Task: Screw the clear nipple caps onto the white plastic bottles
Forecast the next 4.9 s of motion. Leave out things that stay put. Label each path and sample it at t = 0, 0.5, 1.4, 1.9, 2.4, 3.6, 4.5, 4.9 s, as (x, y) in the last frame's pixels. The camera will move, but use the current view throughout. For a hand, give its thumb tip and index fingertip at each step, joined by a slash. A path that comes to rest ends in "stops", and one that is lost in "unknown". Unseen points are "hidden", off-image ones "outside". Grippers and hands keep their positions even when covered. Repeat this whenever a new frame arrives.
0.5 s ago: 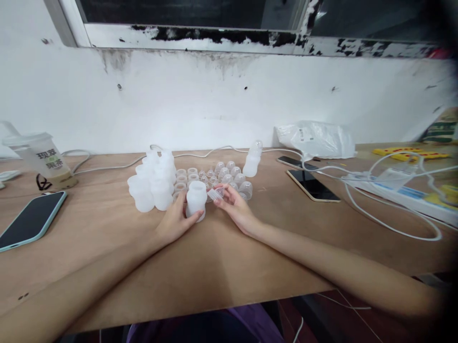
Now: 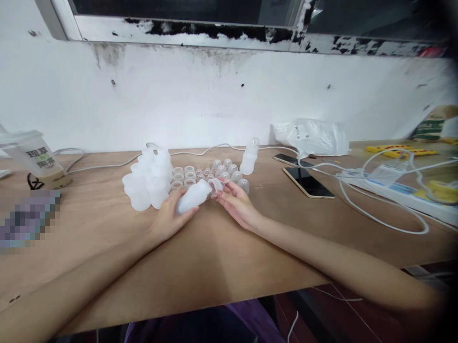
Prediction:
clear nipple cap: (216, 187) (217, 196) (217, 201) (216, 196) (216, 195) (216, 197) (217, 200) (205, 183)
left hand: (197, 208)/(192, 193) (198, 214)/(197, 201) (198, 215)/(198, 195) (197, 213)/(196, 194) (197, 214)/(196, 194) (197, 216)/(197, 194) (194, 215)/(197, 195) (192, 208)/(188, 190)
right hand: (217, 193)/(218, 181) (216, 208)/(214, 188) (216, 203)/(209, 192) (215, 205)/(208, 189) (215, 207)/(209, 188) (214, 208)/(210, 192) (212, 199)/(211, 199) (234, 182)/(235, 180)

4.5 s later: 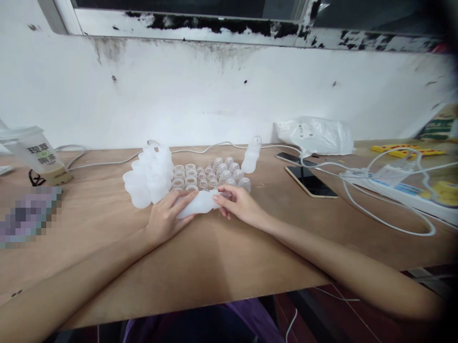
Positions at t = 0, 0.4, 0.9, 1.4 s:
white plastic bottle: (197, 203) (190, 195) (186, 189) (187, 190)
clear nipple cap: (218, 198) (206, 181) (201, 173) (201, 173)
clear dome bottle cover: hidden (239, 199) (217, 205) (219, 186)
left hand: (194, 213)/(198, 193) (193, 206)/(188, 188) (189, 198)/(186, 187) (189, 198)/(186, 187)
right hand: (213, 197)/(212, 197) (235, 180)/(237, 178) (214, 212)/(209, 200) (224, 184)/(223, 179)

